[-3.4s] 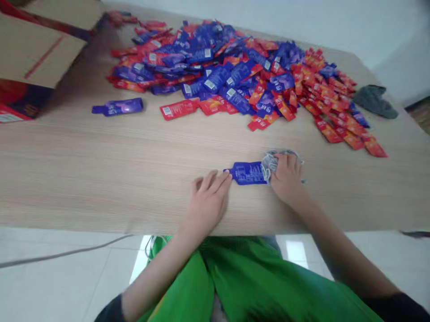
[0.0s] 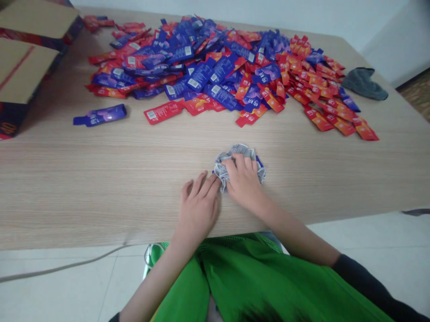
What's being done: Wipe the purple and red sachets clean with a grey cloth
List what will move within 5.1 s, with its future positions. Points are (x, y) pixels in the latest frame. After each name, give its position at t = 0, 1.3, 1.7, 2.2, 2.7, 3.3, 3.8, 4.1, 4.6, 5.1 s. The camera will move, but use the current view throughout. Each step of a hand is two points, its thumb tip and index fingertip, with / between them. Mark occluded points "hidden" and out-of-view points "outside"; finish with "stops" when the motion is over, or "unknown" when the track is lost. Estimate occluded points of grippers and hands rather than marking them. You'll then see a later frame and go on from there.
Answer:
light grey cloth: (237, 163) (269, 160) (237, 165) (268, 161) (231, 164) (240, 159) (261, 153) (248, 154) (255, 156) (240, 163)
purple sachet: (259, 163) (240, 170) (259, 162) (241, 169) (259, 165) (230, 172) (237, 170) (237, 170) (232, 171) (219, 173)
right hand: (228, 176)/(223, 165) (264, 172)/(259, 160) (232, 181)/(222, 172) (265, 174)/(258, 162) (219, 174)/(220, 164) (241, 160)/(236, 152) (252, 160)/(251, 152) (247, 152)/(244, 146) (246, 162)/(246, 154) (233, 171)/(231, 161)

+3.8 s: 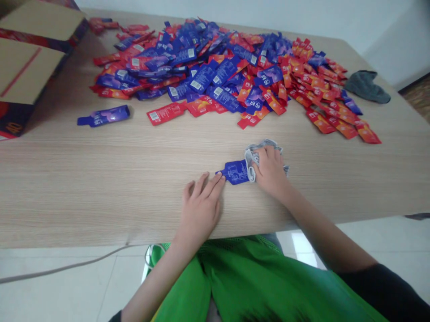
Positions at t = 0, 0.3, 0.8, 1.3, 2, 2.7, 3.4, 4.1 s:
light grey cloth: (263, 156) (249, 156) (257, 158) (241, 165) (248, 163) (265, 160) (269, 164) (267, 163)
purple sachet: (239, 172) (238, 172) (234, 173) (220, 175) (231, 173) (240, 172) stops
right hand: (253, 162)/(253, 154) (249, 154)/(246, 148) (247, 164)/(247, 156) (235, 173)/(232, 163) (245, 167)/(243, 158) (260, 162)/(260, 156) (260, 169)/(261, 162) (259, 168)/(258, 161)

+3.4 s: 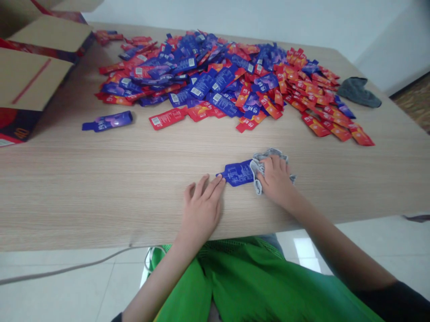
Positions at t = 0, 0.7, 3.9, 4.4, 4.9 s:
light grey cloth: (268, 166) (265, 165) hidden (289, 187) (268, 177)
purple sachet: hidden hidden (295, 87) (225, 164) (218, 173)
left hand: (215, 199)/(226, 181) (216, 196)/(225, 179) (279, 85)/(278, 94) (217, 161)/(219, 169) (198, 194)/(204, 176)

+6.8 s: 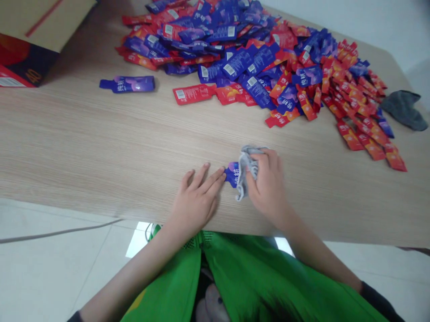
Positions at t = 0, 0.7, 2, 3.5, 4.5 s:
light grey cloth: (249, 166) (267, 161) (258, 164) (278, 169) (270, 167)
purple sachet: (232, 174) (240, 174) (234, 174) (248, 174) (242, 175)
right hand: (246, 170)/(246, 159) (259, 165)/(259, 158) (245, 172)/(246, 163) (273, 168)/(271, 161) (258, 172)/(259, 162)

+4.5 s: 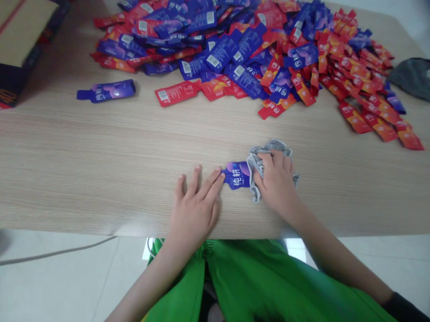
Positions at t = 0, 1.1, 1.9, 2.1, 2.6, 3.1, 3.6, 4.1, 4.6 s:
light grey cloth: (268, 163) (240, 160) (272, 162) (258, 160) (247, 163) (270, 160) (246, 164) (279, 165) (252, 166)
purple sachet: (238, 174) (271, 172) (241, 174) (236, 174) (226, 176) (242, 176) (224, 175) (244, 176) (228, 177)
right hand: (256, 170)/(256, 158) (227, 171)/(225, 157) (263, 165)/(262, 154) (257, 158)/(251, 146) (236, 173)/(234, 157) (266, 158)/(263, 147) (235, 172)/(234, 158) (270, 167)/(268, 155) (239, 175)/(236, 161)

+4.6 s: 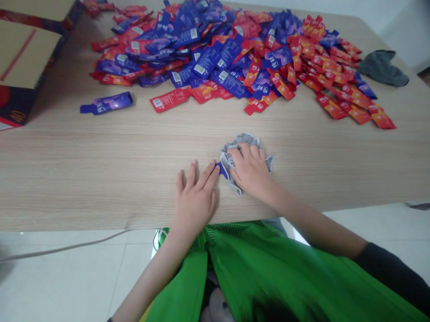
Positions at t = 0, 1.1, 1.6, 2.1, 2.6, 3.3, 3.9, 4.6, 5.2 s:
light grey cloth: (242, 157) (248, 154) (236, 154) (253, 151) (227, 155) (259, 150) (257, 153) (240, 155) (233, 156)
purple sachet: (221, 168) (227, 167) (224, 168) (229, 166) (259, 164) (235, 167) (231, 167) (219, 168) hidden
right hand: (232, 166)/(228, 154) (240, 163)/(235, 152) (234, 155)/(228, 145) (244, 159)/(241, 148) (220, 161)/(216, 151) (257, 149)/(252, 140) (249, 160)/(245, 150) (229, 164)/(226, 155) (226, 162)/(221, 153)

